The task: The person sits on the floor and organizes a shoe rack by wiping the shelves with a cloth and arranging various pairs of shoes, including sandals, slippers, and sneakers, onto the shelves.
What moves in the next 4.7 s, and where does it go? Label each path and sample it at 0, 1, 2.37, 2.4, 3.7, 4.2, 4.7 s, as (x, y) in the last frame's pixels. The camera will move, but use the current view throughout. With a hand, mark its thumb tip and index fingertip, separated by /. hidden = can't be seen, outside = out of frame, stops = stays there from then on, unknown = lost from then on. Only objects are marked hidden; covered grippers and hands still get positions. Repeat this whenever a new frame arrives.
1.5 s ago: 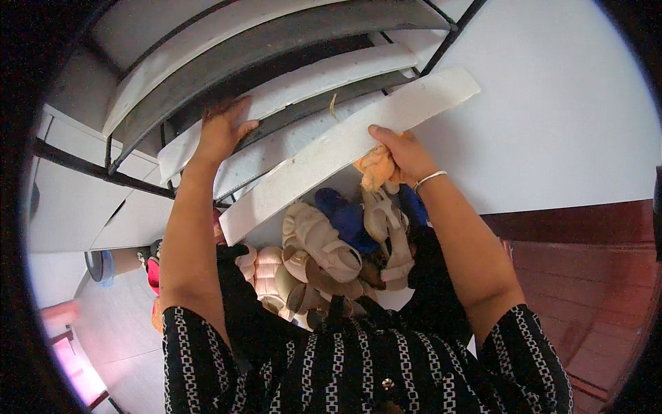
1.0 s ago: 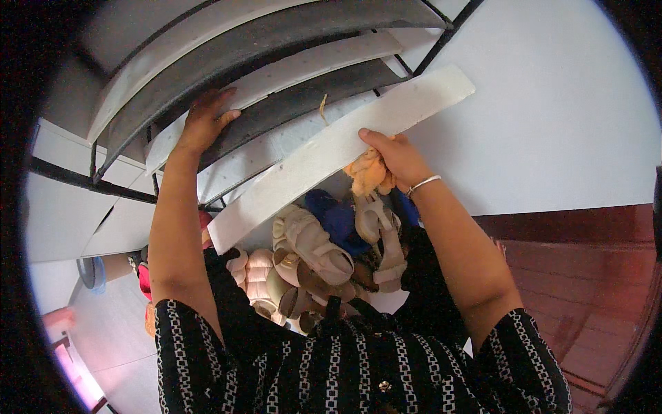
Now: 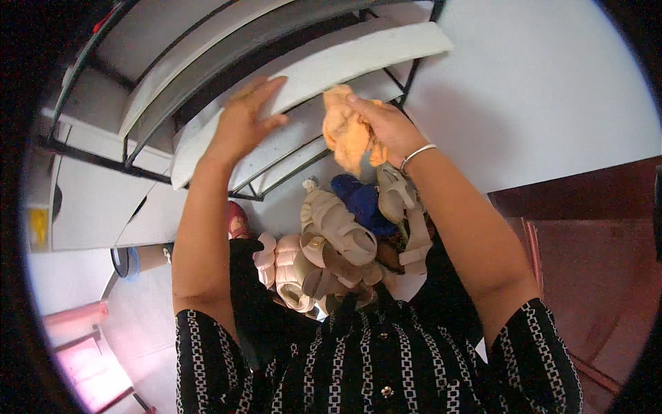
orange cleaning cloth: (349, 129) (356, 156) (249, 27) (289, 6) outside (152, 71) (127, 125)
long white shelf board: (305, 79) (305, 62) (270, 73) stops
long white shelf board: (207, 36) (207, 36) (207, 36) (207, 36) outside outside outside
left hand: (281, 118)/(282, 79) (252, 62)/(246, 45) (177, 142)/(160, 118) (178, 138)/(163, 114) (156, 37)/(152, 29) (156, 24)/(157, 22) (137, 15)/(145, 12)
right hand: (350, 98)/(344, 113) (371, 138)/(360, 146) (256, 37)/(238, 36) (300, 14)/(281, 11) outside (128, 95)/(128, 83) (130, 90)/(129, 86)

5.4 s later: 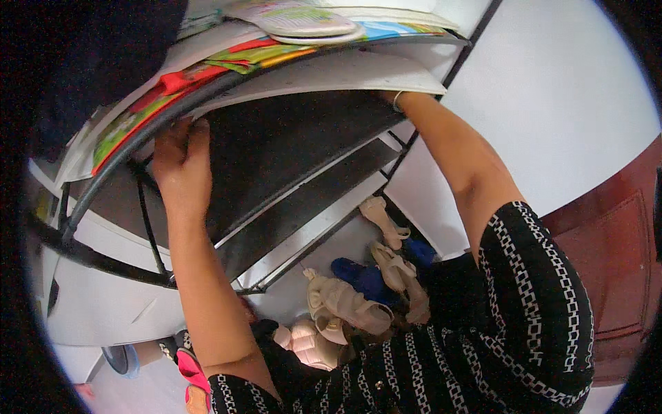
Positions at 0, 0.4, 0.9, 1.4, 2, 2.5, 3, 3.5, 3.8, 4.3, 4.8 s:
orange cleaning cloth: (298, 143) (365, 123) (362, 232) (344, 181) (373, 158) (292, 183) (244, 195) (226, 210) (147, 168) (329, 146) (335, 256)
long white shelf board: (300, 79) (307, 104) (287, 136) (249, 174) (249, 174) (249, 174) (249, 174) (249, 174) (249, 174) (249, 174) (289, 141)
left hand: (197, 124)/(186, 115) (209, 135)/(200, 125) (223, 192)/(217, 179) (272, 255)/(260, 237) (248, 252)/(241, 241) (225, 254)/(222, 243) (217, 261)/(212, 245) (212, 263)/(212, 253) (207, 261)/(207, 252) (219, 255)/(217, 248) (274, 158)/(250, 118)
right hand: (378, 79)/(365, 74) (388, 135)/(372, 125) (375, 202)/(364, 197) (328, 198)/(324, 192) (372, 172)/(364, 169) (299, 189)/(287, 178) (247, 229)/(233, 215) (226, 235)/(204, 232) (155, 241)/(135, 240) (330, 171)/(327, 163) (355, 252)/(347, 247)

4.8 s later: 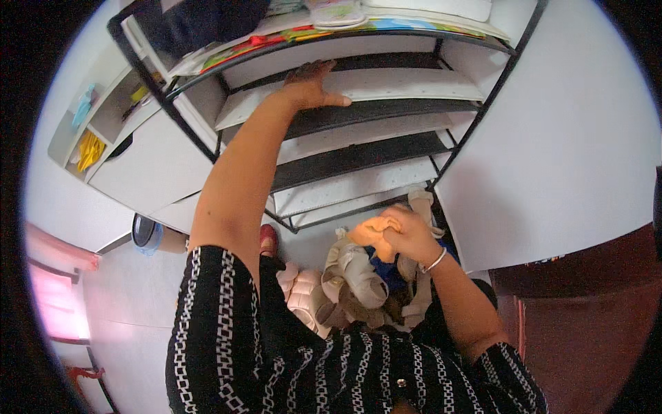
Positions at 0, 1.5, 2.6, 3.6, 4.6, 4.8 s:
orange cleaning cloth: (374, 234) (366, 219) (308, 223) stops
long white shelf board: (352, 85) hidden hidden hidden (359, 51) (359, 51)
cream platform sandal: (362, 276) (362, 276) (362, 276) (429, 225) (345, 126) (313, 83)
cream platform sandal: (333, 274) (333, 274) (333, 274) (372, 246) (278, 151) (254, 108)
left hand: (340, 104)/(329, 61) (371, 231)/(367, 209) (312, 254)/(312, 248) (370, 269)/(371, 267) (294, 206)/(294, 185) (253, 138)/(262, 133)
right hand: (387, 231)/(381, 223) (382, 225)/(372, 215) (412, 250)/(412, 246) (422, 238)/(427, 240) (384, 176)/(382, 163) (343, 103)/(341, 103)

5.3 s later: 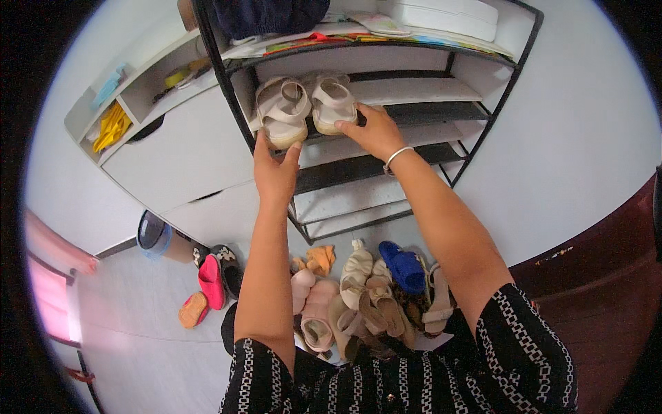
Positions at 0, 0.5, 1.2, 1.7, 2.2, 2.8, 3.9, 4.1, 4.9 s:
cream platform sandal: (333, 103) (330, 117) hidden hidden hidden hidden hidden hidden hidden
cream platform sandal: (281, 112) (259, 130) stops
cream ankle-strap heeled sandal: (439, 300) (439, 300) (431, 281) (429, 273) (340, 225) (350, 238) (352, 248) (355, 247) (361, 260)
left hand: (292, 141)/(262, 127) (275, 141)/(260, 132) (353, 263)/(355, 262) (381, 288)/(385, 285) (360, 234)/(368, 225) (360, 242)/(362, 241) (364, 248)/(362, 246) (364, 253)/(358, 245) (362, 253)/(370, 254)
right hand: (340, 125)/(354, 108) (363, 126)/(370, 114) (437, 266)/(437, 251) (423, 254)/(432, 257) (383, 247)/(377, 249) (372, 248)/(374, 248) (373, 275)/(378, 274) (372, 275)/(377, 273) (440, 241)/(442, 240)

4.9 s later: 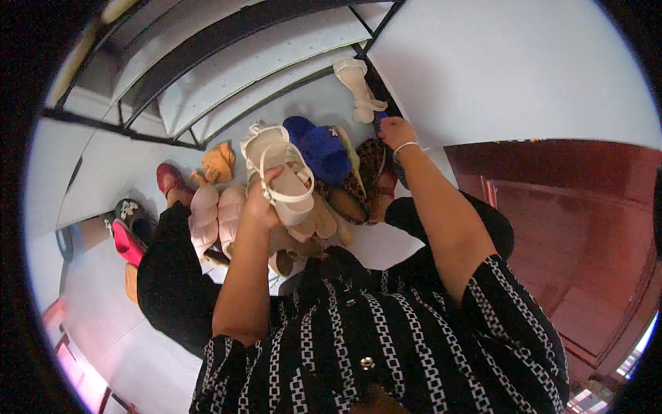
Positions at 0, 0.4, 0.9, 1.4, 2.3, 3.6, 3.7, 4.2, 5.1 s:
cream ankle-strap heeled sandal: (279, 174) (276, 184) (276, 184) (262, 154) (262, 154) (262, 154) (262, 154) (262, 154) (271, 166)
cream ankle-strap heeled sandal: (358, 89) (382, 98) (301, 142) (267, 180) (281, 184) (273, 188) (277, 188) (283, 191) (314, 138)
left hand: (278, 166)/(290, 162) (282, 194)/(294, 186) (258, 177)/(259, 177) (283, 195)/(282, 195) (257, 177)/(264, 168) (267, 188)/(267, 196) (266, 186)/(270, 191) (266, 183)/(269, 172) (294, 194)/(287, 186)
right hand: (379, 123)/(380, 122) (391, 118)/(396, 112) (310, 152)/(312, 142) (303, 212)/(298, 206) (295, 175)/(295, 176) (295, 183)/(289, 177) (300, 180)/(297, 174) (295, 210)/(300, 181) (313, 153)/(319, 146)

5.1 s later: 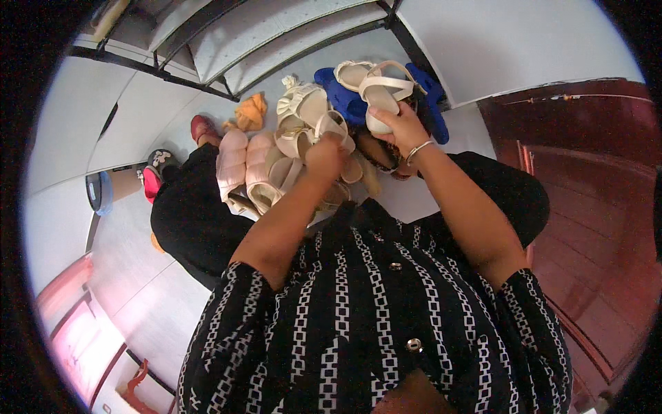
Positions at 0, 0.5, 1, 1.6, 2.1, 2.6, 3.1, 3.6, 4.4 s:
cream ankle-strap heeled sandal: (321, 119) (255, 65) hidden hidden hidden outside outside hidden hidden
cream ankle-strap heeled sandal: (372, 93) (365, 29) hidden hidden hidden hidden outside hidden hidden
left hand: (344, 152)/(337, 142) (271, 137)/(251, 126) unknown
right hand: (372, 108)/(378, 102) (375, 83)/(383, 54) unknown

